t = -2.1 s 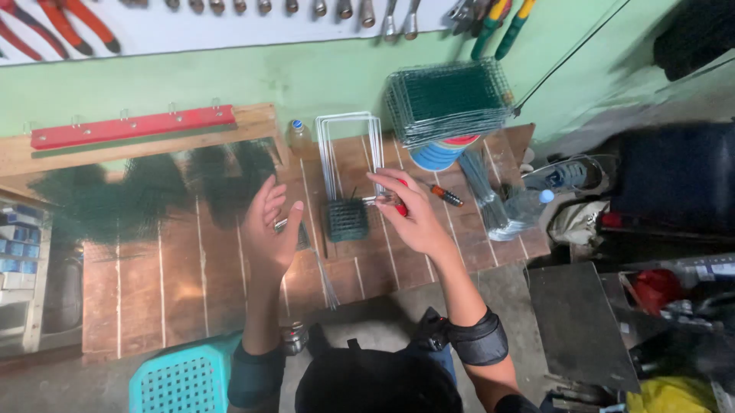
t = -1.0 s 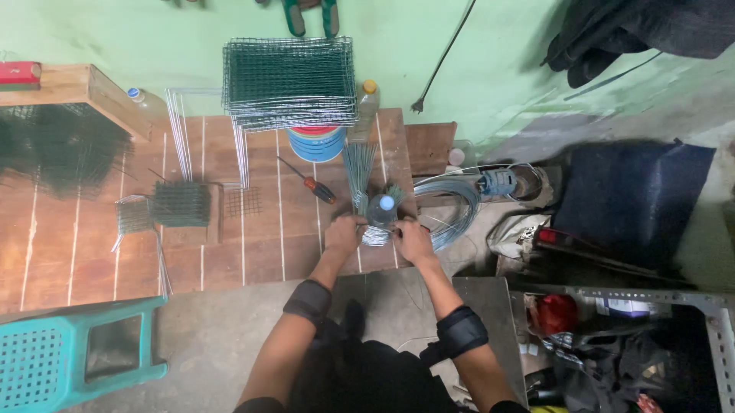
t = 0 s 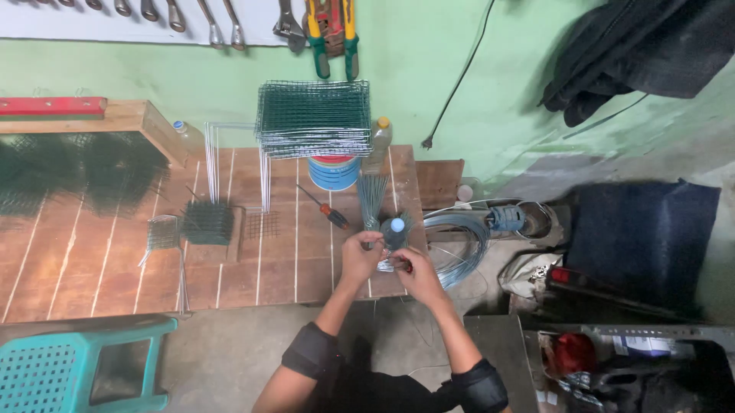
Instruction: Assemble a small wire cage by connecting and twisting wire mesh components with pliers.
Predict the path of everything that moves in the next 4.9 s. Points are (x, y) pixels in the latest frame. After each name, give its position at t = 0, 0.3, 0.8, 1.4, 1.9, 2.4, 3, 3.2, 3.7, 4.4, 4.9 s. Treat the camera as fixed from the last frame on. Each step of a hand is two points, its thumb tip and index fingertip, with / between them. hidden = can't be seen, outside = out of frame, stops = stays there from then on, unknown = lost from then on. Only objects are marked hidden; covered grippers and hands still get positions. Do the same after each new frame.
red-handled pliers: (401, 264) (423, 269) (434, 222) (446, 192) (456, 180) (483, 166) (491, 199) (501, 197) (493, 207) (494, 198) (480, 198)
long bent wire: (385, 250) (393, 248) (365, 165) (353, 118) (351, 117) (355, 122) (428, 182) (432, 189) (428, 186) (428, 171) (422, 174)
small wire mesh piece: hidden hidden hidden (422, 183) (426, 169) (441, 164) (447, 160) (451, 165) (451, 173) (454, 168) (449, 164)
left hand: (380, 241)/(380, 236) (386, 235)/(390, 229) (359, 170)/(360, 153) (349, 160)/(347, 142) (347, 159)/(344, 143) (351, 154)/(348, 137) (423, 170)/(421, 139) (438, 182)/(437, 147) (436, 191)/(448, 172) (441, 183)/(432, 149) (451, 194)/(441, 152)
right hand: (400, 267)/(394, 256) (405, 266)/(404, 259) (414, 227)/(418, 207) (425, 207)/(437, 166) (435, 192)/(444, 157) (466, 163)/(465, 156) (485, 178)/(484, 156) (492, 192)/(496, 164) (508, 185)/(501, 165) (484, 180)/(481, 178) (469, 179)/(470, 174)

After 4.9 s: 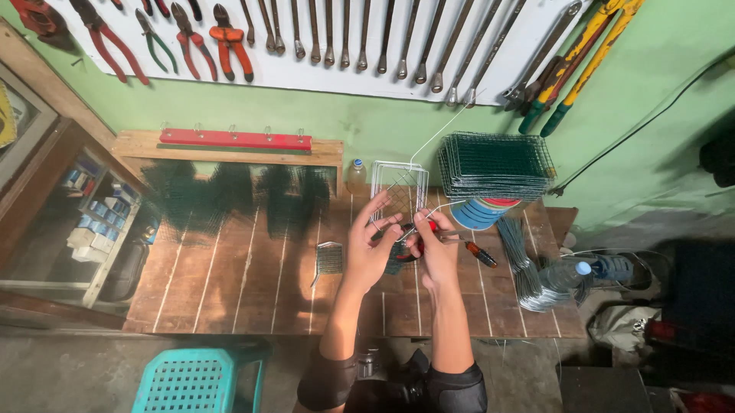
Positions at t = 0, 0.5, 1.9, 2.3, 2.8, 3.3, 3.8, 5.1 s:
red-handled pliers: (432, 234) (435, 236) (437, 237) (435, 237) (435, 237) (434, 237) (433, 238) (447, 244)
long bent wire: (373, 215) (360, 214) (357, 217) (355, 216) (355, 216) (355, 219) (357, 215) (371, 225)
small wire mesh piece: (396, 204) (388, 208) (386, 210) (384, 211) (384, 211) (384, 211) (384, 213) (390, 226)
left hand: (398, 230)/(385, 193) (391, 233)/(382, 204) (393, 236)/(383, 204) (392, 233)/(381, 199) (389, 230)/(376, 197) (392, 233)/(378, 195) (383, 235)/(373, 196) (381, 244)/(386, 209)
right hand: (419, 217)/(420, 213) (434, 216)/(428, 216) (421, 220)/(422, 213) (420, 221)/(422, 213) (418, 223)/(419, 214) (418, 221)/(419, 212) (417, 235)/(413, 222) (418, 245)/(418, 237)

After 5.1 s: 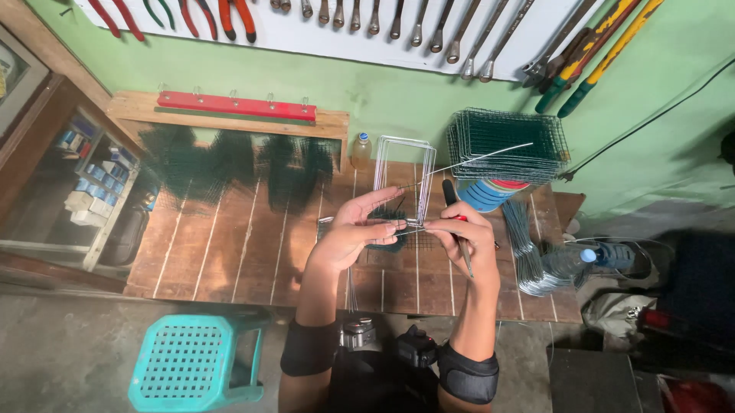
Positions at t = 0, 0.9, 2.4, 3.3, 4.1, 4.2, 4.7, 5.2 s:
red-handled pliers: (458, 229) (461, 231) (422, 219) (435, 226) (432, 212) (427, 216) (428, 231) (427, 233)
long bent wire: (379, 206) (364, 208) (346, 199) (369, 198) (343, 200) (342, 199) (356, 202) (356, 206)
small wire mesh piece: (399, 209) (397, 205) (380, 195) (395, 202) (379, 193) (377, 192) (389, 196) (390, 198)
left hand: (389, 227)/(395, 190) (400, 225)/(394, 182) (382, 220)/(374, 180) (387, 229)/(387, 187) (384, 221)/(370, 175) (383, 219)/(372, 179) (391, 218)/(389, 185) (392, 218)/(389, 186)
right hand: (427, 229)/(428, 221) (432, 227)/(437, 216) (418, 218)/(424, 230) (422, 229)/(430, 226) (431, 211)/(430, 219) (432, 211)/(426, 226) (433, 206)/(418, 230) (434, 204)/(416, 232)

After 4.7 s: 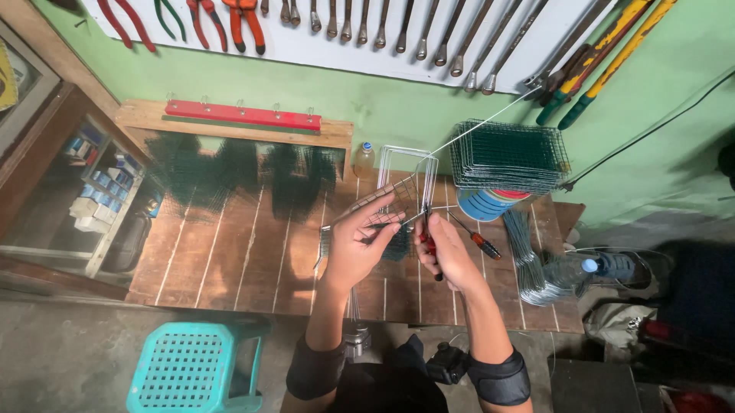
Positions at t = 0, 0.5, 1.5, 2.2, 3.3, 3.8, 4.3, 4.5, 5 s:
red-handled pliers: (430, 239) (428, 241) (429, 225) (434, 230) (443, 230) (465, 233) stops
long bent wire: (358, 209) (359, 213) (362, 214) (364, 218) (373, 220) (357, 219) (362, 220) stops
small wire mesh piece: (392, 203) (392, 206) (394, 202) (398, 208) (403, 215) (390, 207) (394, 207) (395, 207) (399, 203)
left hand: (393, 226)/(392, 193) (394, 226)/(392, 194) (401, 230)/(388, 186) (404, 236)/(393, 190) (405, 239)/(396, 193) (398, 238)/(381, 190) (404, 237)/(386, 191) (405, 237)/(388, 191) (408, 232)/(393, 188)
right hand: (435, 214)/(420, 238) (436, 212)/(417, 240) (440, 221)/(425, 234) (449, 236)/(433, 241) (447, 240)/(435, 220) (453, 219)/(443, 217) (459, 219)/(452, 218) (457, 220)/(449, 220) (444, 222)/(440, 216)

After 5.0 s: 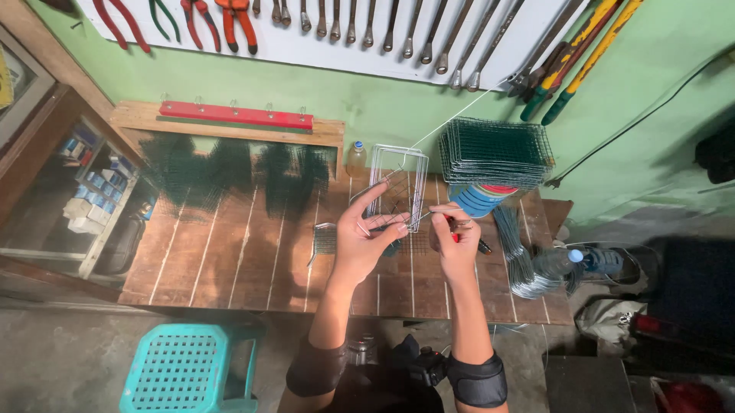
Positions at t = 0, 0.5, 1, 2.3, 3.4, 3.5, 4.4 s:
red-handled pliers: (455, 228) (455, 221) (459, 193) (474, 208) (455, 212) stops
long bent wire: (361, 215) (373, 223) (384, 232) (419, 212) (414, 204) stops
small wire mesh piece: (392, 198) (392, 202) (394, 202) (410, 182) (411, 175) stops
left hand: (401, 227)/(385, 184) (386, 208)/(371, 177) (384, 216)/(382, 195) (415, 203)/(408, 188) (405, 200)/(397, 192) (406, 201)/(397, 193) (412, 202)/(399, 191)
right hand: (437, 217)/(433, 212) (434, 208)/(432, 212) (437, 187)/(453, 202) (465, 194)/(464, 188) (432, 206)/(435, 205) stops

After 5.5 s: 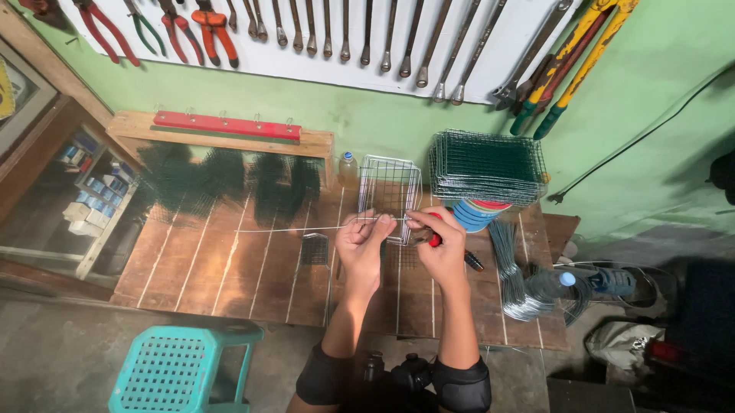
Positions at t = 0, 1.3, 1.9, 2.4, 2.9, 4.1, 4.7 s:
red-handled pliers: (430, 235) (428, 234) (421, 228) (422, 220) (423, 222) (428, 218) (440, 228)
left hand: (383, 221)/(374, 213) (384, 220)/(377, 212) (379, 218)/(374, 220) (376, 220)/(372, 220) (375, 220)/(369, 215) (376, 219)/(372, 195) (395, 223)/(385, 201)
right hand: (426, 238)/(411, 213) (422, 240)/(409, 219) (409, 233)/(401, 217) (408, 228)/(399, 219) (405, 224)/(397, 217) (419, 230)/(407, 216) (411, 231)/(416, 223)

